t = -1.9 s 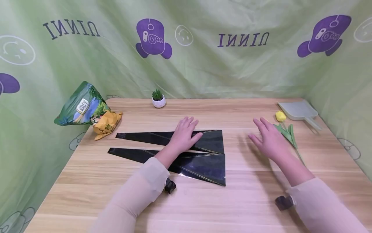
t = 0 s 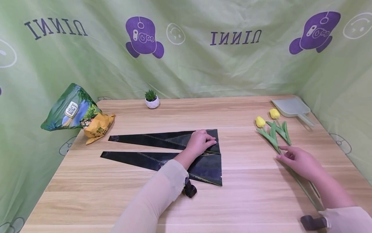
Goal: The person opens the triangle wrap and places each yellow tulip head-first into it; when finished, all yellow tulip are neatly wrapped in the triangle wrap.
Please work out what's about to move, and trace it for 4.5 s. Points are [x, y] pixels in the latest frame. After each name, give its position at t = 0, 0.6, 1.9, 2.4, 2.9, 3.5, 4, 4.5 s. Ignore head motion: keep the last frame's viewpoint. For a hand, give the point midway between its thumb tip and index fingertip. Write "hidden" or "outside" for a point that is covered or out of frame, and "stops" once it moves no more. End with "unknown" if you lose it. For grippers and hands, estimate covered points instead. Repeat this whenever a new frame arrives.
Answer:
yellow tulip: [276, 146] [277, 146] [275, 133] [272, 124] [274, 117] [256, 121] [247, 124] [241, 126]
right hand: [279, 153] [280, 154] [277, 137] [271, 127] [273, 119] [252, 122] [244, 126] [238, 127]

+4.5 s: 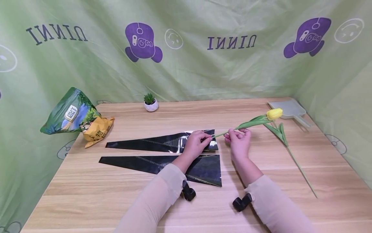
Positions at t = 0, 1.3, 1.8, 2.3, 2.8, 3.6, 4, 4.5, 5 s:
yellow tulip: [238, 127] [237, 128] [235, 128] [225, 131] [224, 131] [225, 132] [224, 133] [219, 135] [216, 136]
right hand: [236, 129] [261, 119] [257, 122] [246, 126] [247, 125] [257, 120] [257, 122] [251, 125] [249, 129]

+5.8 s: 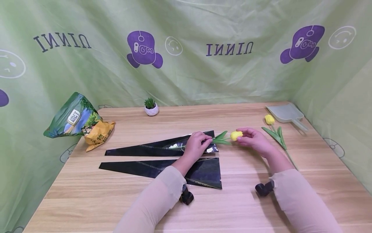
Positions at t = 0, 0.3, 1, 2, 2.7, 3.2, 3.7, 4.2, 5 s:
yellow tulip: [208, 141] [204, 142] [194, 144] [186, 144] [183, 144] [181, 144] stops
right hand: [238, 135] [233, 136] [224, 139] [216, 141] [213, 142] [211, 142] [212, 142] [222, 140] [246, 141]

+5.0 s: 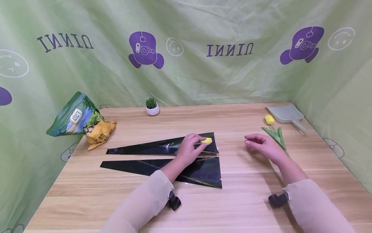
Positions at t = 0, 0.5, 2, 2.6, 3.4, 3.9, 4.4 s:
yellow tulip: [285, 148] [285, 148] [285, 148] [285, 148] [286, 148] [285, 147] [284, 136]
left hand: [207, 142] [207, 156] [203, 170] [201, 169] [201, 165] stops
right hand: [246, 141] [268, 145] [290, 151] [290, 154] [289, 155] [288, 152] [282, 140]

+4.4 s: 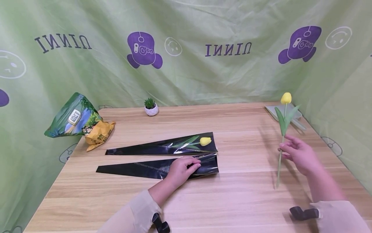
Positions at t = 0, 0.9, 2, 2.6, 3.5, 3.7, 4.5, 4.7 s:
yellow tulip: [283, 135] [262, 134] [236, 148] [228, 151] [224, 151] stops
right hand: [281, 139] [258, 140] [230, 152] [221, 155] [220, 155] [221, 154] [234, 147] [241, 143]

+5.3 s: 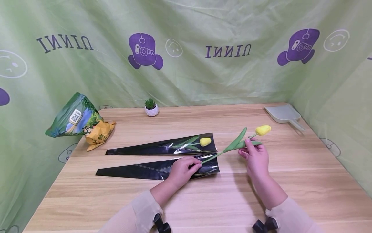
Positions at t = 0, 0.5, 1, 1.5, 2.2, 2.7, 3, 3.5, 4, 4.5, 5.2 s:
yellow tulip: [224, 151] [223, 151] [219, 155] [214, 158] [213, 159] [214, 158] [214, 159] [216, 160] [212, 163] [202, 167] [193, 168]
right hand: [248, 139] [246, 141] [240, 145] [235, 150] [241, 147] [246, 143] [250, 143] [254, 148] [251, 153] [238, 158] [229, 161]

